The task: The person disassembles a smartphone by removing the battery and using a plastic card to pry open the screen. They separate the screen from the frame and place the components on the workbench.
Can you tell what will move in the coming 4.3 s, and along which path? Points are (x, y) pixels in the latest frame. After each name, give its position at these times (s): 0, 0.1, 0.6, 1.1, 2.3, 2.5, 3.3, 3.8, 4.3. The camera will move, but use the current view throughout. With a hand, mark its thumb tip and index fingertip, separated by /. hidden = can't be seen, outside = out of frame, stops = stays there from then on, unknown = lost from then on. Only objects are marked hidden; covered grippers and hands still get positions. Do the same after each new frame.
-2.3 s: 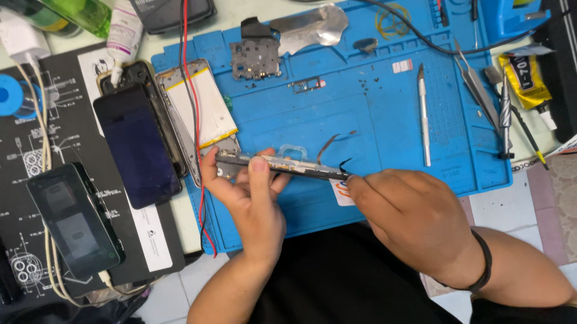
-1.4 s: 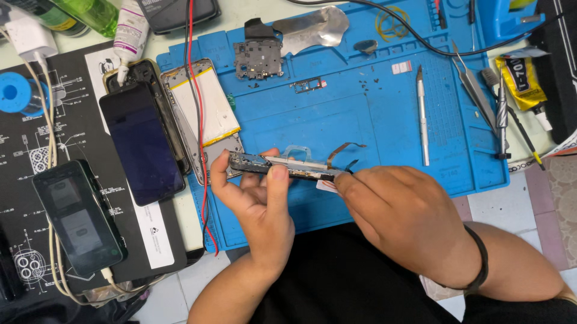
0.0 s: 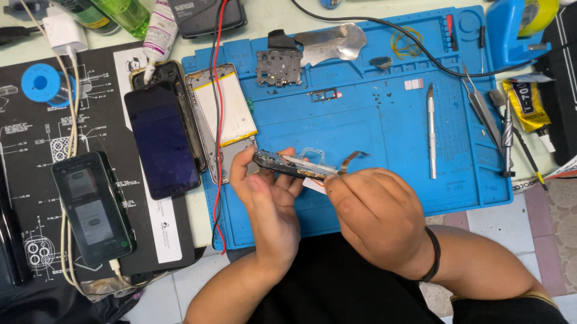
black smartphone frame: (296, 166) (296, 166) (297, 166) (298, 166) (298, 163) (298, 163) (301, 162) (296, 159) (305, 153)
smartphone screen panel: (294, 170) (294, 171) (295, 171) (296, 171) (295, 169) (295, 169) (297, 167) (295, 163) (304, 156)
white plastic pry card: (315, 185) (315, 186) (311, 188) (310, 187) (303, 185) (301, 182) (301, 183) (301, 177) (347, 167)
left hand: (256, 180)/(253, 150) (256, 174)/(252, 149) (260, 172)/(254, 153) (263, 173)/(256, 155) (267, 174)/(259, 156) (268, 174)/(260, 156) (271, 170)/(263, 152) (273, 164)/(265, 149) (313, 192)/(276, 146)
right hand: (336, 192)/(329, 179) (336, 187)/(331, 178) (332, 188)/(325, 181) (333, 188)/(324, 179) (323, 194)/(314, 180) (326, 192)/(316, 179) (325, 189)/(314, 177) (319, 171)/(313, 169) (347, 169)/(356, 160)

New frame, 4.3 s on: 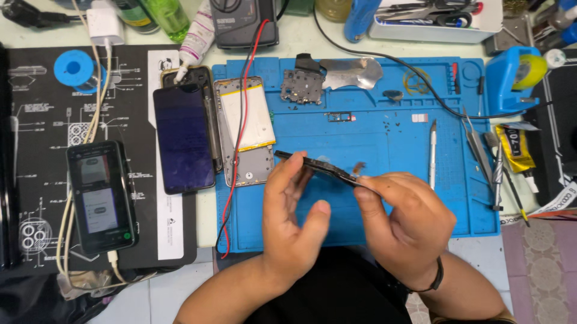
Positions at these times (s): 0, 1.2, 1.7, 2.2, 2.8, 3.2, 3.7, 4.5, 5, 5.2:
black smartphone frame: (320, 167) (344, 170) (367, 183) (381, 192) (383, 199) (361, 178) (327, 161) (322, 178) (319, 177) (327, 171)
smartphone screen panel: (319, 170) (342, 173) (365, 186) (377, 195) (374, 202) (351, 182) (320, 166) (313, 185) (312, 181) (321, 172)
white plastic pry card: (358, 184) (398, 201) (411, 221) (418, 230) (406, 245) (386, 222) (363, 195) (447, 214) (447, 208) (453, 203)
left hand: (323, 205)/(293, 157) (376, 206)/(352, 168) (387, 212)/(349, 180) (391, 225)/(341, 158) (380, 233)/(349, 158) (362, 229)/(338, 145) (346, 218)/(319, 133) (334, 212)/(317, 145) (336, 209)/(290, 135) (343, 203)/(292, 128)
right hand: (357, 187)/(368, 179) (391, 196)/(407, 191) (407, 217)/(422, 208) (416, 229)/(424, 217) (419, 257)/(413, 232) (405, 240)/(397, 213) (390, 216)/(378, 188) (448, 212)/(470, 178) (448, 205)/(474, 173) (456, 199)/(480, 164)

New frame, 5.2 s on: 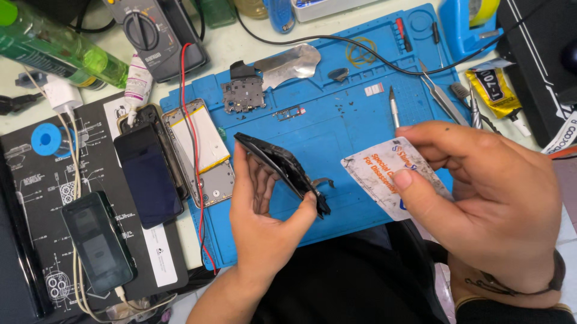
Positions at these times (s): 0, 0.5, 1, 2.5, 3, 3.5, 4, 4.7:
black smartphone frame: (284, 170) (284, 164) (315, 177) (316, 171) (327, 181) (346, 196) (336, 200) (301, 211)
smartphone screen panel: (278, 173) (278, 167) (313, 183) (317, 178) (329, 185) (346, 198) (333, 183) (300, 198)
white plastic pry card: (392, 177) (387, 169) (361, 199) (319, 161) (309, 166) (360, 196) (361, 184) (321, 199)
left hand: (309, 197)/(238, 138) (313, 191)/(239, 135) (318, 202)/(270, 161) (329, 195)/(286, 150) (337, 196)/(303, 154) (338, 212)/(324, 158) (309, 212)/(321, 181) (267, 229)/(268, 213)
right hand: (394, 172)/(409, 130) (389, 161)/(403, 119) (360, 201)/(363, 182) (331, 166)/(328, 161) (330, 174)/(326, 164) (352, 188)/(339, 166) (377, 149)/(346, 147) (341, 204)/(338, 191)

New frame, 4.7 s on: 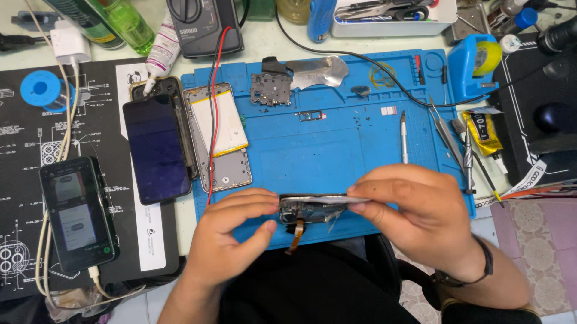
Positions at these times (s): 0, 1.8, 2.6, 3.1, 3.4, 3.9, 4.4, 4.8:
black smartphone frame: (313, 210) (364, 191) (359, 208) (368, 198) (368, 204) (368, 206) (355, 210) (316, 232)
smartphone screen panel: (314, 198) (372, 184) (365, 200) (375, 188) (374, 192) (374, 190) (360, 197) (321, 219)
white plastic pry card: (338, 200) (417, 192) (405, 219) (398, 194) (392, 194) (390, 193) (391, 216) (362, 246)
left hand: (271, 224)/(274, 209) (362, 218)/(330, 189) (374, 246)/(327, 199) (400, 224)/(342, 199) (400, 227)/(347, 198) (396, 226)/(343, 202) (377, 229)/(321, 202) (335, 245)/(297, 220)
right hand: (356, 208)/(358, 194) (403, 207)/(402, 190) (380, 217)/(383, 207) (379, 214)/(377, 201) (386, 216)/(385, 202) (384, 215)/(381, 200) (386, 224)/(378, 207) (361, 239)/(358, 222)

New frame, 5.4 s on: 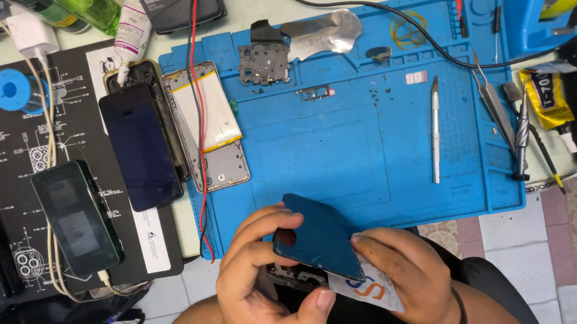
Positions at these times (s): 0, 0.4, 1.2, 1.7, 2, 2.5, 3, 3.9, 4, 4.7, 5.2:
black smartphone frame: (299, 275) (308, 280) (296, 287) (291, 282) (297, 282) (297, 274) (296, 279) (293, 273) (290, 272) (278, 254) (260, 247)
smartphone screen panel: (317, 238) (316, 237) (310, 240) (311, 237) (312, 235) (314, 229) (316, 231) (318, 228) (318, 229) (341, 213) (369, 198)
white plastic pry card: (368, 286) (429, 295) (373, 304) (338, 292) (335, 279) (351, 268) (344, 277) (404, 184) (405, 171) (395, 150) (395, 150)
left hand: (327, 283)/(291, 259) (321, 286)/(292, 255) (316, 295)/(287, 249) (311, 286)/(289, 250) (313, 286)/(293, 247) (315, 282)/(291, 240) (307, 297)/(293, 239) (294, 303)/(291, 229) (289, 303)/(285, 227) (275, 290)/(276, 216) (303, 276)/(230, 194)
right hand: (354, 270)/(360, 237) (385, 286)/(387, 248) (353, 276)/(360, 251) (352, 267)/(351, 243) (354, 259)/(347, 235) (354, 256)/(348, 234) (352, 255)/(346, 234) (397, 211)/(401, 199) (404, 198)/(422, 190) (334, 267)/(295, 183) (363, 244)/(350, 170)

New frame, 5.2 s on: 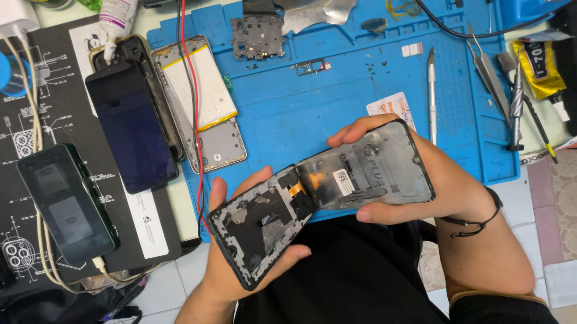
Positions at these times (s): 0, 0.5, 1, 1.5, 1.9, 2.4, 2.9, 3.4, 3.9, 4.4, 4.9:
black smartphone frame: (260, 225) (252, 223) (251, 219) (259, 217) (263, 219) (268, 218) (286, 227) (298, 238) (287, 237) (285, 230) (288, 240)
smartphone screen panel: (368, 169) (365, 187) (339, 205) (349, 210) (358, 216) (361, 227) (351, 240) (355, 241) (381, 241) (395, 251) (372, 261)
left hand: (303, 253)/(228, 173) (287, 254)/(220, 172) (284, 253)/(230, 165) (288, 257)/(248, 163) (291, 256)/(251, 163) (296, 255)/(257, 162) (318, 262)/(284, 178) (327, 268)/(301, 187) (316, 269)/(287, 186) (316, 265)/(287, 186) (319, 268)/(288, 196)
right hand: (362, 216)/(348, 142) (367, 251)/(335, 150) (338, 246)/(302, 181) (338, 212)/(296, 184) (341, 215)/(298, 188) (336, 205)/(313, 184) (325, 195)/(316, 173) (337, 187)/(321, 177) (348, 194)/(344, 192) (352, 207)/(361, 203) (358, 212)/(357, 207)

